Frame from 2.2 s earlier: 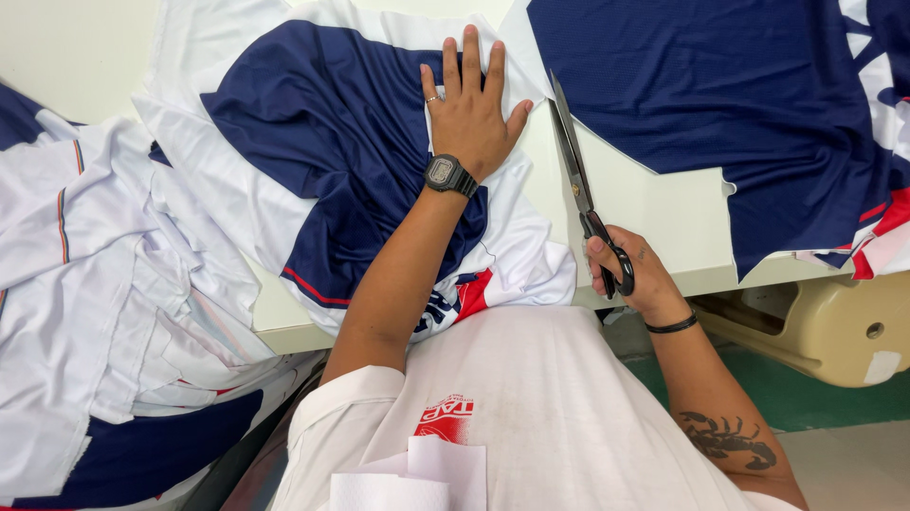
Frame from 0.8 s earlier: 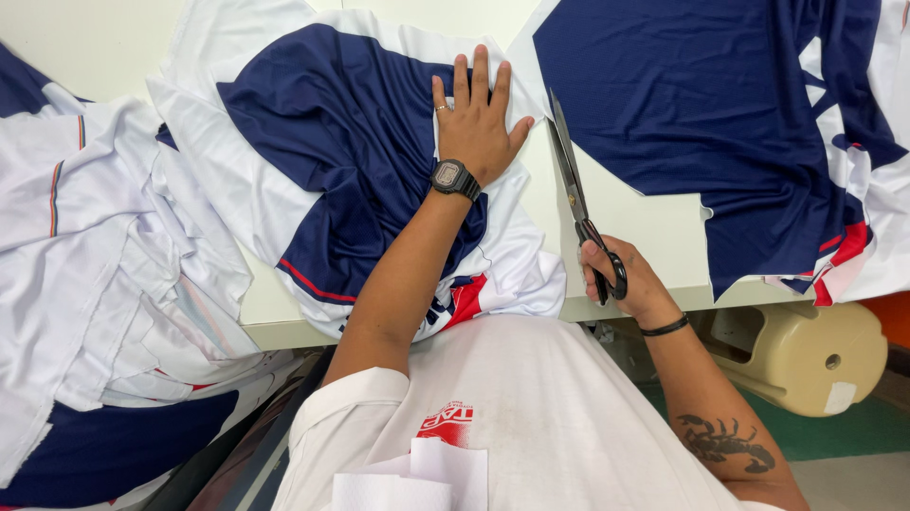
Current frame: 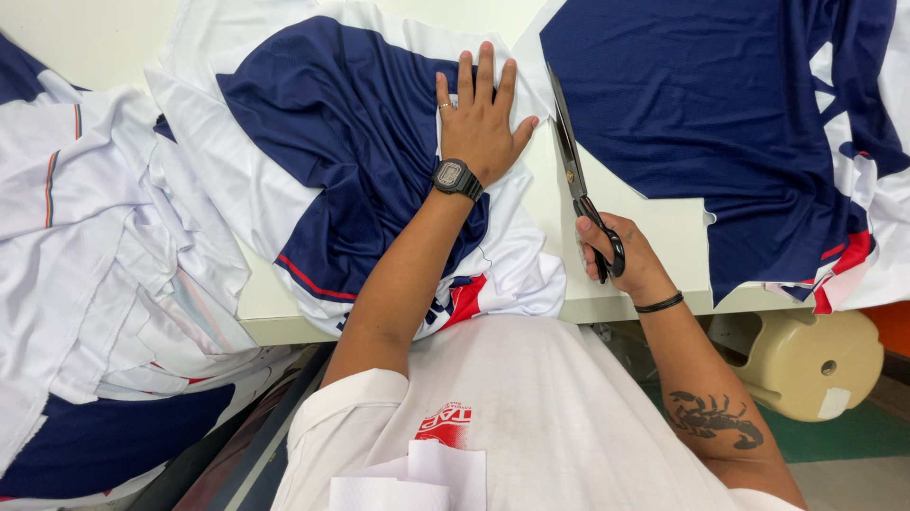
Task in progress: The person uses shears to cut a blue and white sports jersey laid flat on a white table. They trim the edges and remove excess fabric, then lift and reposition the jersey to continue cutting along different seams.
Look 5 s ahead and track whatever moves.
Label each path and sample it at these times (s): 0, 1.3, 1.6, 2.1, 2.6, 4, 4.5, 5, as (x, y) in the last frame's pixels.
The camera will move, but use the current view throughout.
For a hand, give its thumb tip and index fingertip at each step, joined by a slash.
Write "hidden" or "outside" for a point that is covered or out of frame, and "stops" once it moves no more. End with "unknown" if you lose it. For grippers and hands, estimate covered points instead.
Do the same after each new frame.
black-handled shears: (579, 193) (563, 150) (561, 150) (560, 149) (551, 120) (851, 96) (859, 83) (866, 73)
navy jersey panel with number 19: (715, 121) (715, 121) (715, 121) (715, 121) (715, 121) (585, 227) (729, 67) (676, 63)
white, navy and red jersey fabric with lettering: (358, 163) (358, 163) (358, 163) (358, 163) (358, 163) (358, 163) (358, 163) (237, 195)
right hand: (577, 215)/(585, 247) (570, 173)/(569, 205) (564, 172)/(569, 204) (558, 172)/(566, 202) (557, 139)/(560, 174) (861, 171)/(871, 155) (866, 17)/outside (820, 153)/(881, 136)

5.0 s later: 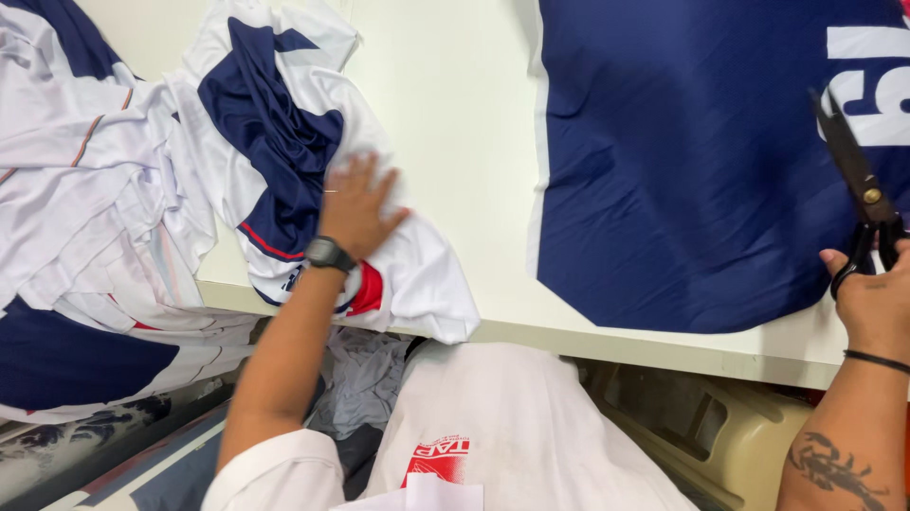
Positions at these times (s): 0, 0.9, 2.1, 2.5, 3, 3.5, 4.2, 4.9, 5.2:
black-handled shears: (872, 196) (778, 277) (677, 294) (577, 359) (562, 329) (561, 320) (556, 322) (546, 295) (542, 295)
navy jersey panel with number 19: (704, 156) (720, 158) (626, 161) stops
white, navy and red jersey fabric with lettering: (299, 177) (261, 175) stops
left hand: (403, 210)/(389, 167) (583, 182)/(583, 142) (535, 271)/(537, 224) (518, 250)/(521, 226) (530, 238)/(526, 231) (529, 236)/(526, 229) (526, 235)/(525, 227) stops
right hand: (826, 258)/(883, 254) (733, 310)/(785, 321) (657, 343)/(664, 333) (582, 402)/(574, 408) (565, 360)/(561, 375) (555, 350)/(567, 374) (544, 351)/(558, 376) (535, 323)/(548, 348) (532, 320)/(545, 350)

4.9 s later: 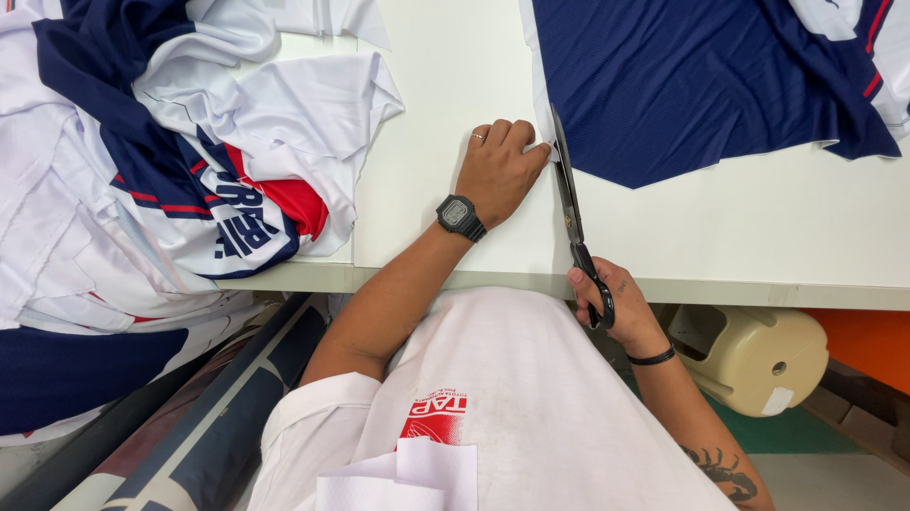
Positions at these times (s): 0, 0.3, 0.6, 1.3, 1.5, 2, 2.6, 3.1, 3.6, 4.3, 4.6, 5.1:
black-handled shears: (574, 234) (571, 234) (567, 209) (560, 179) (558, 172) (559, 163) (557, 162) (553, 108) (551, 107) (544, 55) (542, 52) (547, 69)
left hand: (543, 162)/(544, 152) (542, 162)/(538, 155) (541, 161)/(538, 153) (536, 159)/(534, 152) (534, 157)/(533, 151) (535, 158)/(532, 150) (532, 156)/(529, 151) (530, 153)/(530, 145) stops
right hand: (567, 268)/(577, 290) (565, 266)/(575, 293) (564, 244)/(571, 272) (563, 214)/(566, 246) (560, 203)/(564, 236) (561, 195)/(562, 227) (554, 199)/(565, 229) (567, 137)/(562, 176) (555, 141)/(563, 174) (558, 82)/(556, 128) (548, 80)/(555, 122) (571, 95)/(559, 141)

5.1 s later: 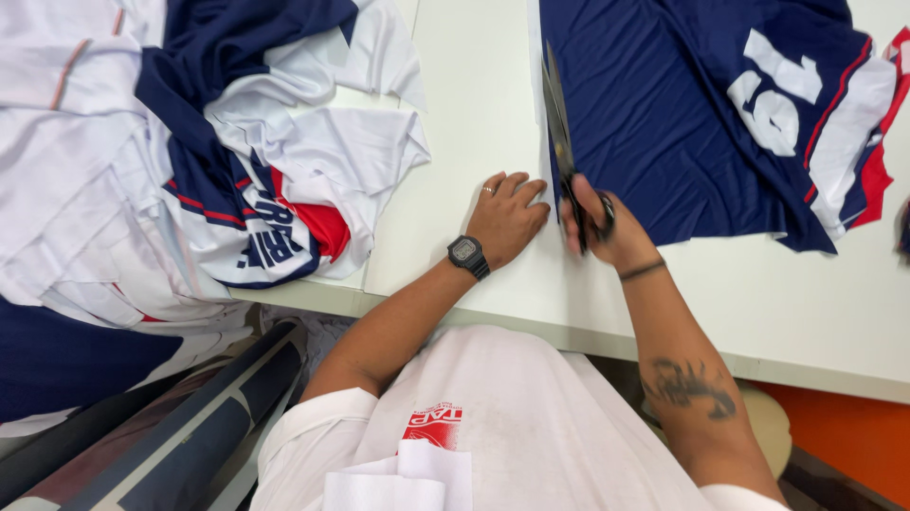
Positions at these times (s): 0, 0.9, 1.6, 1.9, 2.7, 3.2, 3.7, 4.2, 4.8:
black-handled shears: (564, 159) (668, 329) (552, 279) (551, 265) (540, 261) (543, 217) (540, 219) (546, 181) (545, 192)
left hand: (541, 220)/(541, 215) (538, 254)/(544, 219) (527, 256)/(528, 228) (526, 255)/(527, 228) (521, 250)/(516, 228) stops
right hand: (583, 182)/(567, 217) (638, 382)/(642, 370) (551, 319)/(548, 339) (548, 302)/(546, 324) (534, 292)/(537, 321) (544, 248)/(537, 277) (532, 252)/(535, 277) (553, 207)/(543, 238) (555, 228)/(547, 254)

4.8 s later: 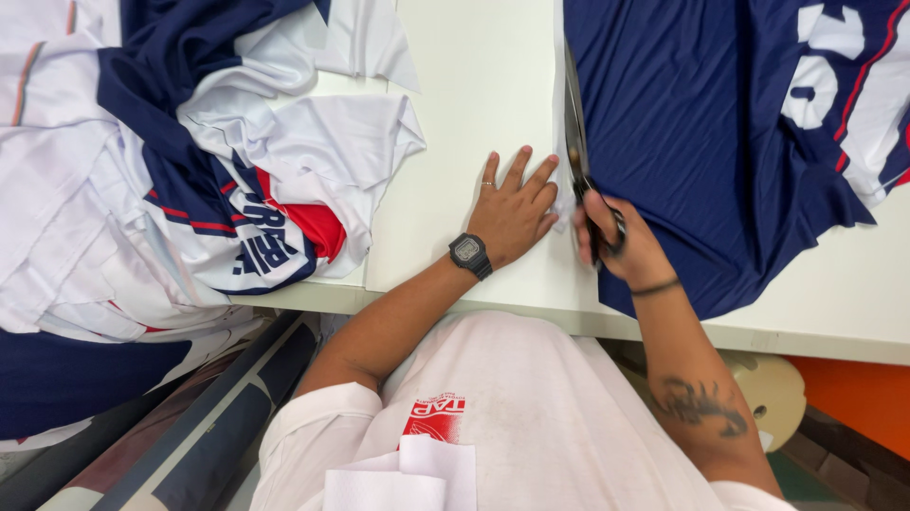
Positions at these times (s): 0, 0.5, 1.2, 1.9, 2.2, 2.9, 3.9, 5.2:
black-handled shears: (579, 163) (728, 234) (706, 294) (601, 233) (591, 212) (590, 162) (590, 159) (581, 112)
left hand: (550, 219)/(546, 196) (572, 196)/(578, 155) unknown
right hand: (592, 201)/(583, 228) (693, 276)/(742, 263) (657, 342)/(683, 323) (605, 282)/(585, 293) (594, 249)/(579, 268) (593, 202)/(579, 227) (583, 193)/(588, 225) (574, 148)/(578, 182)

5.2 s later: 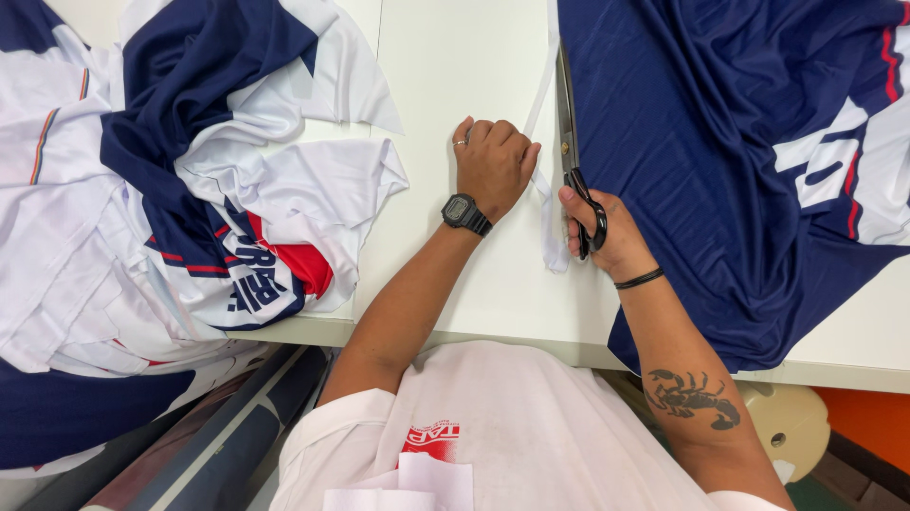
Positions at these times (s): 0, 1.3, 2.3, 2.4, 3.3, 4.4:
black-handled shears: (569, 153) (569, 120) (558, 85) (560, 82) (764, 324) (848, 53)
navy jersey panel with number 19: (711, 163) (711, 163) (711, 163) (711, 163) (729, 207) (763, 92)
left hand: (536, 149)/(524, 155) (549, 92)/(548, 64) (537, 89)/(538, 60) (537, 88)/(538, 60) (512, 259)/(499, 251) (521, 21)/outside
right hand: (564, 187)/(570, 218) (569, 149)/(566, 186) (568, 105)/(563, 150) (569, 104)/(563, 148) (733, 363)/(777, 364) (791, 136)/(866, 117)

